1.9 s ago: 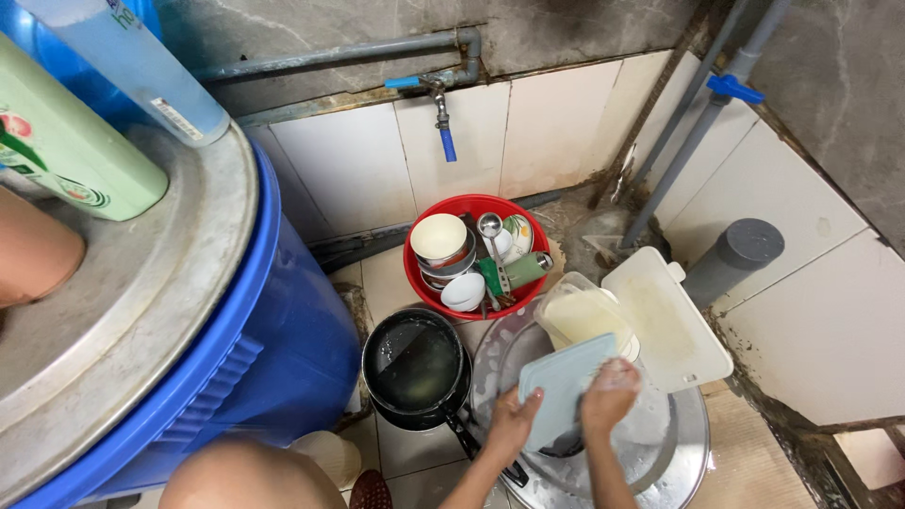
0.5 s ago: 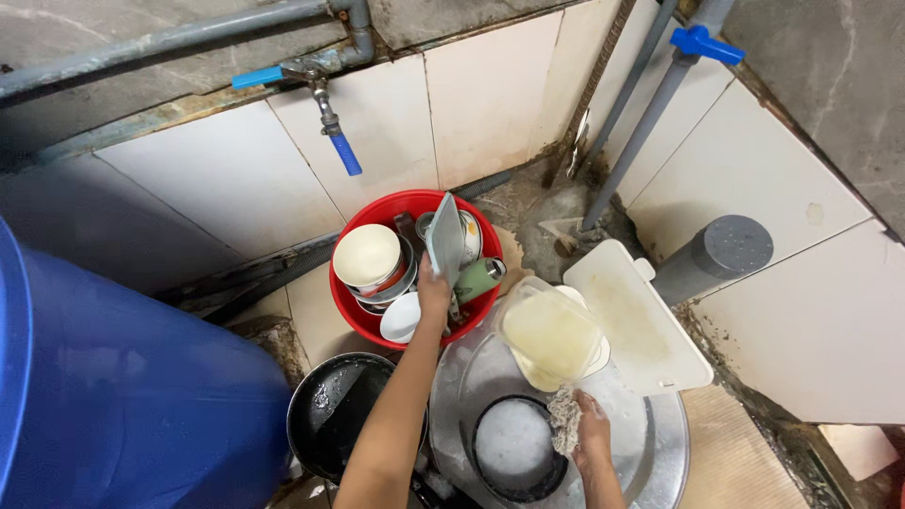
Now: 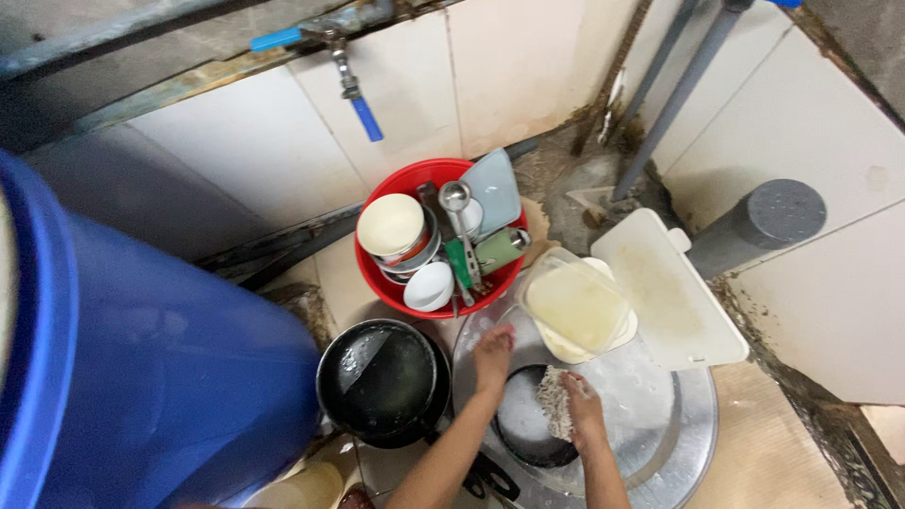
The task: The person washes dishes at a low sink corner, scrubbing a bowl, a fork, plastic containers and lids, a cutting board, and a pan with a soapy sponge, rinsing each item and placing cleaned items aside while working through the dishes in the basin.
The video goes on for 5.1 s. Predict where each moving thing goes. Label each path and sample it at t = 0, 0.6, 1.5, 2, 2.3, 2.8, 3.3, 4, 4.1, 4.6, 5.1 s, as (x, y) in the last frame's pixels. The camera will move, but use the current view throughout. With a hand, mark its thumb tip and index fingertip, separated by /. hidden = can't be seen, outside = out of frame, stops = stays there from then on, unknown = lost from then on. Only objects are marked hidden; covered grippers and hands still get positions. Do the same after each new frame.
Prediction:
soapy mesh sponge: (556, 402) (597, 377) (584, 394) (597, 391) (605, 393) (607, 406) (548, 439) (484, 417) (478, 409) (505, 427) (494, 399)
white square plate: (583, 317) (583, 317) (568, 342) (530, 343) (523, 348) (500, 365) (471, 406) (508, 426) (515, 435) (501, 431) (550, 450)
clear yellowish plastic container: (574, 301) (577, 301) (560, 328) (581, 327) (603, 324) (609, 340) (602, 358) stops
left hand: (504, 331)/(513, 326) (530, 330)/(529, 326) (538, 365)/(534, 355) (508, 350)/(498, 335) (488, 347)/(474, 327) (465, 380)/(458, 357) (435, 412)/(437, 392) (457, 410)/(470, 395) (459, 413)/(479, 401) (459, 406)/(464, 386) (492, 417)/(503, 390)
right hand: (566, 373)/(559, 372) (597, 334)/(608, 337) (590, 366)/(591, 358) (620, 370)/(623, 359) (630, 370)/(627, 367) (628, 381)/(628, 380) (529, 451)/(531, 431) (473, 440)/(480, 398) (468, 434)/(473, 390) (495, 434)/(502, 405) (503, 414)/(502, 394)

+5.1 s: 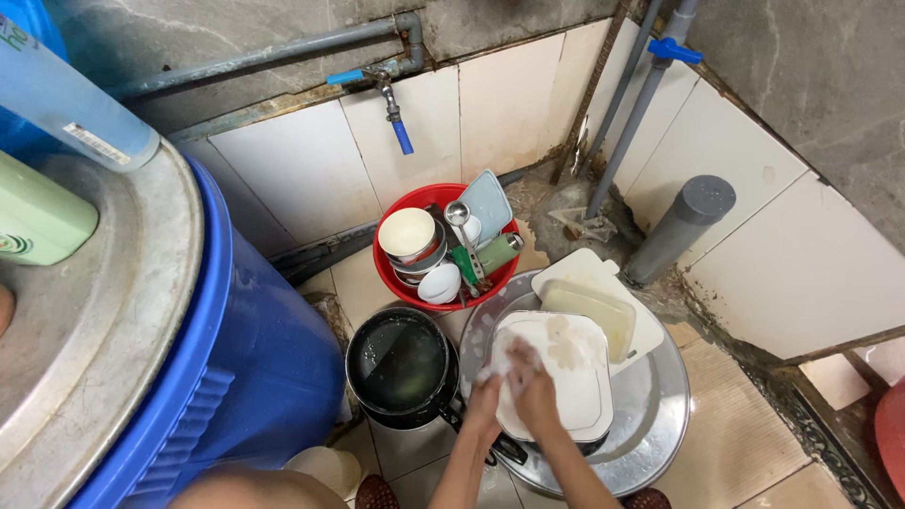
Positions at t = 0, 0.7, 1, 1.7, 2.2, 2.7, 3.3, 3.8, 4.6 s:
soapy mesh sponge: (505, 356) (555, 360) (516, 353) (511, 388) (520, 375) (552, 345) (522, 353) (541, 344) (497, 340)
white square plate: (556, 375) (517, 355) (523, 350) (512, 345) (512, 352) (526, 366) (516, 359) (524, 366) (551, 374)
left hand: (505, 364)/(512, 347) (489, 363)/(475, 342) (488, 347)/(487, 335) (464, 346)/(476, 352) (466, 346)/(479, 346) (490, 360)/(495, 351) (470, 355)/(481, 354) (483, 358)/(490, 347) (481, 357)/(499, 350)
right hand: (513, 367)/(511, 351) (544, 362)/(547, 351) (503, 362)/(509, 342) (507, 416)/(501, 397) (512, 387)/(512, 369) (540, 350)/(554, 330) (519, 371)/(512, 348) (524, 359)/(540, 332) (492, 364)/(494, 331)

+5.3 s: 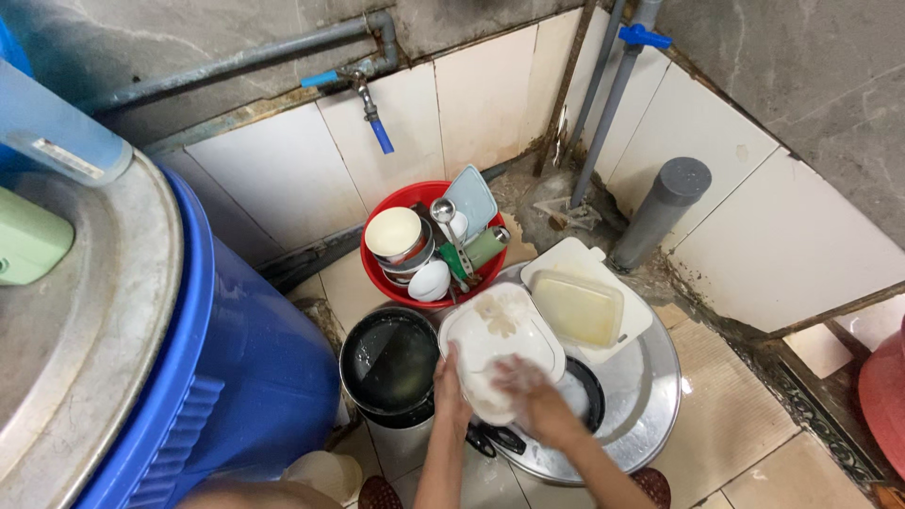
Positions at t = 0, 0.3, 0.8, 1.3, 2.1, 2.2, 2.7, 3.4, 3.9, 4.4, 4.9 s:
soapy mesh sponge: (506, 376) (526, 344) (537, 342) (522, 391) (578, 411) (573, 407) (542, 362) (546, 347) (581, 371) (527, 383) (565, 351)
white square plate: (501, 349) (523, 361) (509, 359) (516, 366) (539, 363) (539, 370) (553, 348) (531, 385) (541, 369) (493, 332) (528, 347)
left hand: (450, 344)/(461, 344) (471, 349)/(489, 346) (468, 350)/(474, 344) (494, 338)/(479, 328) (527, 374)/(518, 353) (535, 380)/(522, 354) (552, 382)/(550, 344) (550, 394)/(529, 360) (542, 379)/(522, 347) (502, 353)/(496, 347) (532, 371)/(521, 372)
right hand: (514, 401)/(496, 378) (515, 369)/(512, 340) (508, 352)/(533, 323) (513, 397)/(511, 378) (598, 363)/(567, 356) (588, 364)/(567, 368) (521, 366)/(530, 356) (529, 360)/(536, 351) (583, 346)/(574, 339) (526, 382)/(539, 361) (563, 343)/(573, 334)

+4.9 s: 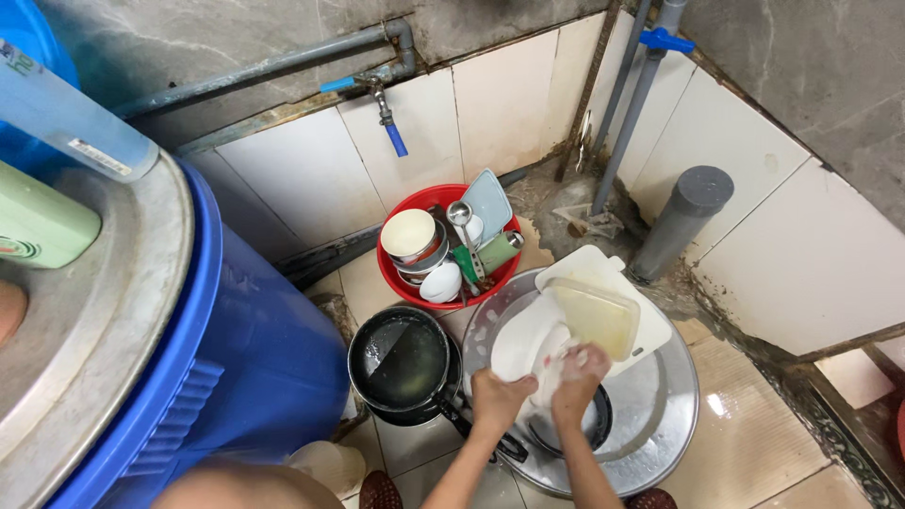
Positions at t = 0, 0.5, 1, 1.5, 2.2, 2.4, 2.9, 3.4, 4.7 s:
soapy mesh sponge: (568, 361) (575, 356) (549, 337) (533, 303) (551, 324) (568, 338) (622, 367) (637, 365) (660, 384)
white square plate: (530, 353) (536, 374) (481, 242) (471, 196) (454, 205) (446, 206) stops
white plastic cutting board: (605, 305) (605, 305) (605, 305) (605, 305) (605, 305) (605, 305) (605, 305) (601, 299) (583, 331)
metal ice cream scoop: (467, 236) (467, 236) hidden hidden (449, 214) (456, 217) (467, 221) stops
left hand: (532, 378)/(521, 379) (539, 387)/(532, 379) (491, 243)/(480, 242) (486, 195)/(476, 201) (478, 207)/(470, 198) (483, 217)/(477, 209) (532, 317)/(536, 316) (549, 327)/(550, 316) (516, 292)/(517, 295)
right hand: (567, 352)/(578, 344) (578, 341)/(580, 337) (568, 317)/(548, 309) (550, 288)/(532, 282) (567, 312)/(551, 307) (586, 324)/(568, 318) (642, 356)/(625, 343) (637, 336)/(634, 346) (665, 360)/(672, 356)

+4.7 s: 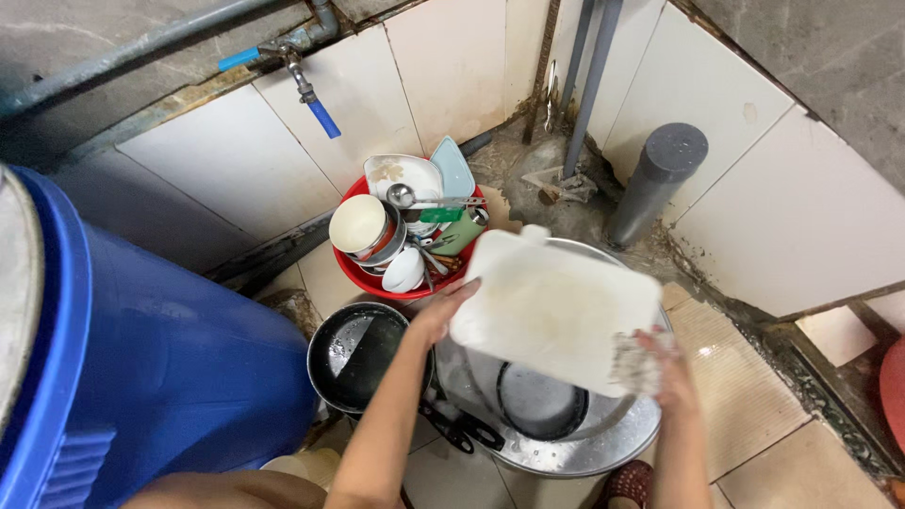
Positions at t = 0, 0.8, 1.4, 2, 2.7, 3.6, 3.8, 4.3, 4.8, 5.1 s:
soapy mesh sponge: (636, 362) (540, 381) (498, 369) (498, 398) (539, 374) (458, 371) (470, 326) (480, 332) (499, 342) (508, 329)
white plastic cutting board: (556, 311) (467, 339) (501, 374) (488, 369) (484, 378) (490, 371) (502, 376) (505, 379) (494, 383) (493, 387)
left hand: (477, 281)/(481, 282) (433, 338)/(439, 342) (441, 360)/(470, 366) (453, 370)/(462, 366) (438, 366)/(456, 368) (426, 349)/(466, 359) (436, 355)/(458, 363) (465, 375)/(470, 351) (448, 379)/(445, 354) (446, 380)/(438, 352)
right hand: (639, 338)/(648, 331) (523, 393)/(530, 376) (464, 377)/(476, 350) (490, 389)/(510, 377) (556, 357)/(548, 356) (456, 374)/(460, 358) (457, 337)/(457, 322) (466, 330)/(476, 312) (476, 347)/(486, 324) (493, 326)/(500, 313)

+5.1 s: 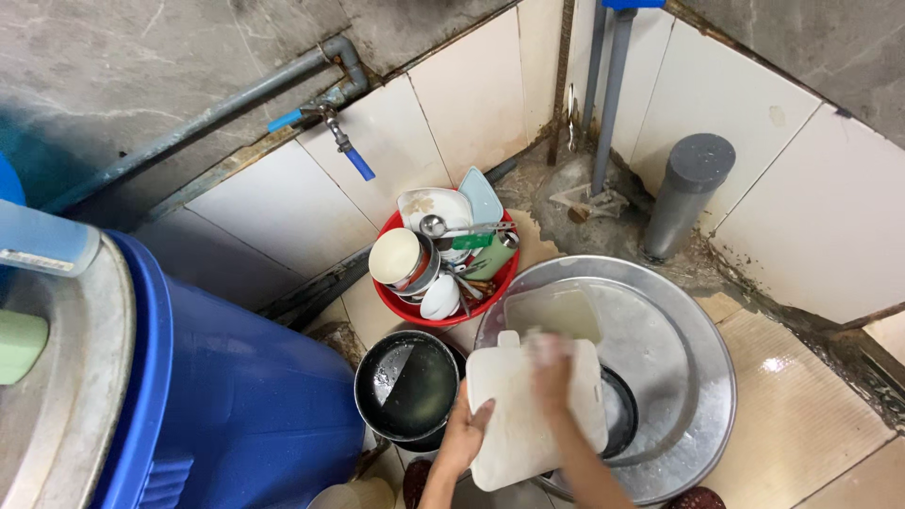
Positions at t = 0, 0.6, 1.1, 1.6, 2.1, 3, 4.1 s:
soapy mesh sponge: (546, 349) (529, 371) (482, 403) (524, 400) (552, 387) (510, 347) (564, 364)
left hand: (488, 404)/(478, 376) (472, 390)/(475, 377) (462, 381)/(480, 378) (480, 382)/(495, 396) (483, 387)/(493, 393) (476, 368)/(507, 373) (497, 376)/(508, 378)
right hand: (531, 348)/(537, 334) (516, 369)/(522, 360) (472, 403)/(477, 389) (506, 393)/(518, 380) (535, 383)/(545, 369) (495, 356)/(496, 341) (548, 358)/(556, 345)

